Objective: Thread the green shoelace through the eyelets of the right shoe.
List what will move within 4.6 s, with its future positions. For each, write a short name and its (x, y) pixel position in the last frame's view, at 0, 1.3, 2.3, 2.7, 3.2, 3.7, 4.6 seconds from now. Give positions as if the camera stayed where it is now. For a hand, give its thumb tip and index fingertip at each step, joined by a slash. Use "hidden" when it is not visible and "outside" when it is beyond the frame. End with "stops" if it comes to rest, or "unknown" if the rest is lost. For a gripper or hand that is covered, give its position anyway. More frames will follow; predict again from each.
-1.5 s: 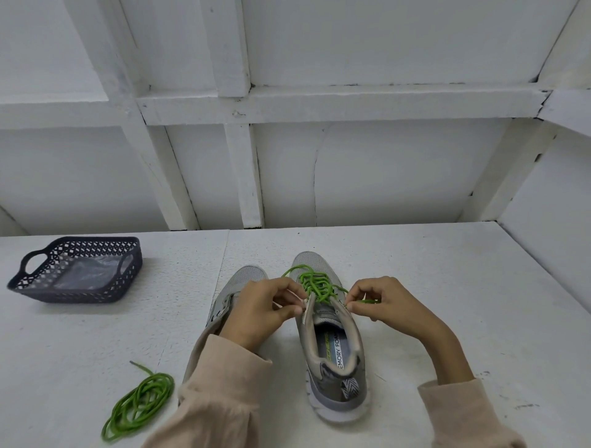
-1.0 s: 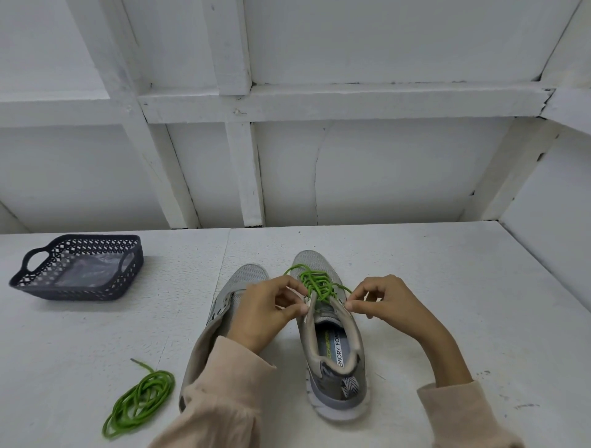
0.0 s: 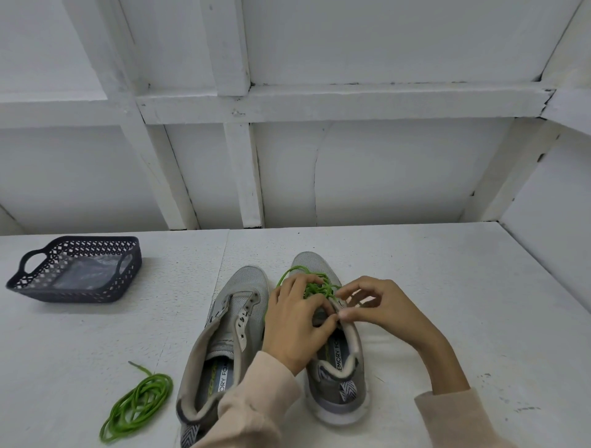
green shoelace: (319, 286) (312, 283) (315, 284) (312, 282) (311, 280) (309, 280) (321, 276)
left hand: (338, 314)/(330, 316) (318, 319)/(312, 301) (328, 304)/(327, 303) (327, 300)/(327, 300) (331, 303)/(331, 296) (351, 310)/(341, 284) (344, 302)/(339, 299)
right hand: (338, 311)/(338, 299) (312, 313)/(311, 311) (331, 299)/(329, 294) (326, 295)/(322, 285) (322, 297)/(320, 291) (316, 287)/(313, 287) (311, 170)/(309, 169)

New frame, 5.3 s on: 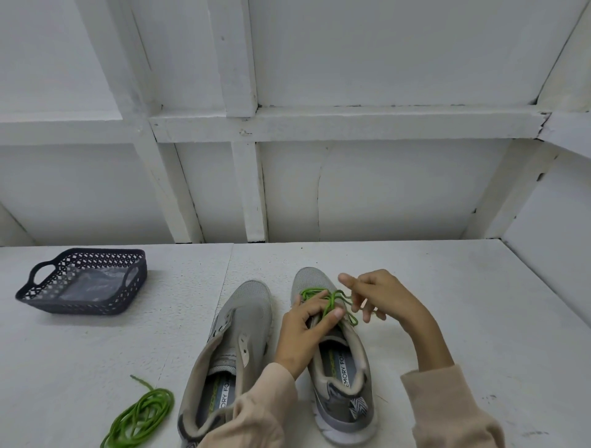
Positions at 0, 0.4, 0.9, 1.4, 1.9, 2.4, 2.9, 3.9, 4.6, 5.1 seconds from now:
left hand: (342, 308)/(346, 309) (347, 313)/(346, 306) (348, 322)/(337, 304) (343, 326)/(345, 311) (344, 324)/(330, 292) (320, 327)/(308, 299) (316, 338)/(320, 322) (306, 290)/(302, 291) (301, 288)/(296, 292) (310, 294)/(306, 296)
right hand: (337, 274)/(352, 301) (316, 299)/(325, 302) (312, 262)/(323, 265) (306, 250)/(315, 255) (306, 249)/(314, 252) (315, 247)/(317, 250) (316, 246)/(322, 251) (333, 294)/(333, 292) (335, 290)/(332, 292) (328, 301)/(331, 302)

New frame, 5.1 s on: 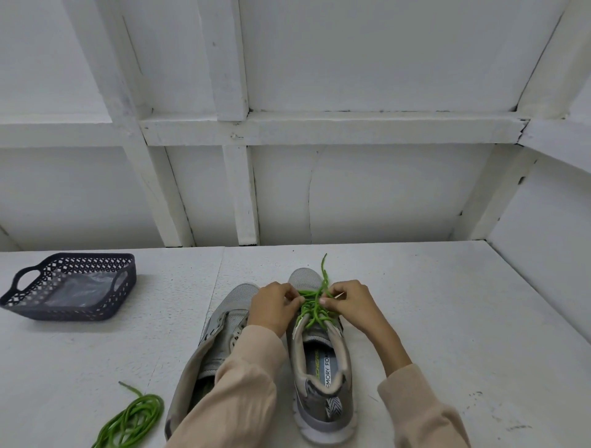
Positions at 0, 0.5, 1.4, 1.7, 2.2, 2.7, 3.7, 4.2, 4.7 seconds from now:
left hand: (301, 296)/(297, 298) (294, 294)/(289, 299) (303, 301)/(300, 304) (305, 304)/(298, 308) (302, 302)/(302, 304) (298, 297)/(294, 303) (304, 302)/(302, 307) (309, 305)/(304, 310) (311, 307)/(304, 311)

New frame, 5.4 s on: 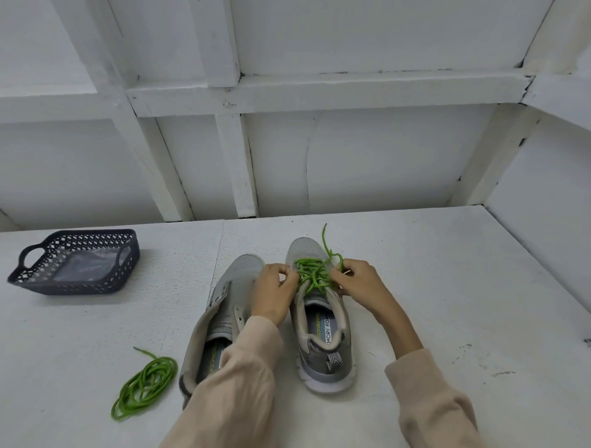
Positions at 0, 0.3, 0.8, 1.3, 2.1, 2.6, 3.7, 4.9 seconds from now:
left hand: (296, 270)/(295, 279) (299, 272)/(298, 276) (299, 270)/(296, 277) (305, 277)/(302, 281) (303, 277)/(301, 282) (300, 280)/(304, 286) (302, 286)/(299, 294) (311, 301)/(308, 286)
right hand: (328, 271)/(331, 282) (330, 269)/(334, 278) (330, 272)/(328, 278) (324, 272)/(328, 269) (320, 275)/(324, 279) (328, 275)/(332, 287) (325, 270)/(332, 282) (324, 293)/(330, 291)

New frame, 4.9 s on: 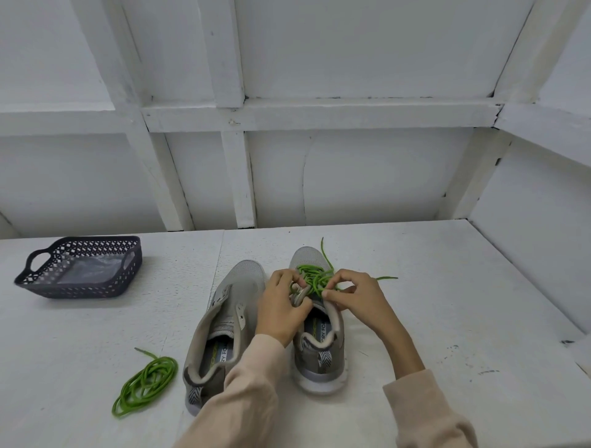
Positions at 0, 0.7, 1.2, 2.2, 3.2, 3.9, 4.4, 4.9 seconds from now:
left hand: (308, 300)/(305, 287) (307, 293)/(305, 289) (297, 310)/(296, 309) (306, 309)/(306, 296) (294, 291)/(295, 295) (299, 287)/(303, 289) (300, 290)/(303, 289) (301, 294)/(304, 291)
right hand: (320, 293)/(325, 291) (327, 293)/(332, 292) (326, 293)/(331, 291) (336, 310)/(332, 301) (339, 287)/(340, 295) (330, 285)/(334, 290) (331, 289)/(335, 292) (333, 291)/(321, 286)

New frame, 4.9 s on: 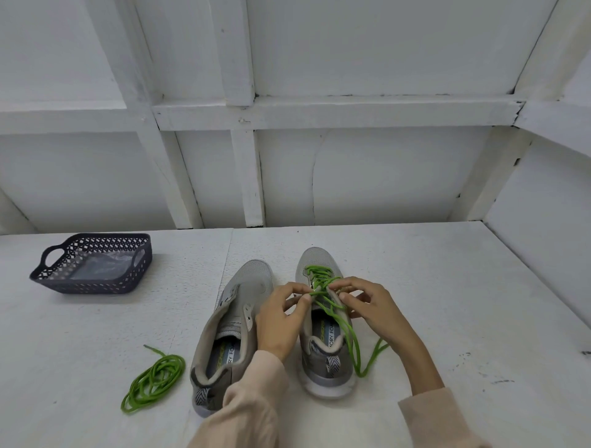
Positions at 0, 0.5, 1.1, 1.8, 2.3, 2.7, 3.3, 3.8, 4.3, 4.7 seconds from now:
left hand: (309, 296)/(312, 293) (309, 296)/(312, 294) (316, 282)/(313, 285) (306, 279)/(302, 290) (297, 277)/(295, 285) (307, 277)/(303, 275) (303, 280)/(300, 283) (301, 281)/(300, 285) (303, 284)/(300, 289) (305, 283)/(305, 286)
right hand: (342, 294)/(329, 288) (343, 293)/(341, 258) (340, 297)/(344, 296) (331, 299)/(338, 300) (331, 300)/(338, 301) (332, 299)/(338, 300) (332, 299)/(338, 301) (334, 310)/(341, 302) (370, 290)/(366, 296) (344, 291)/(342, 297)

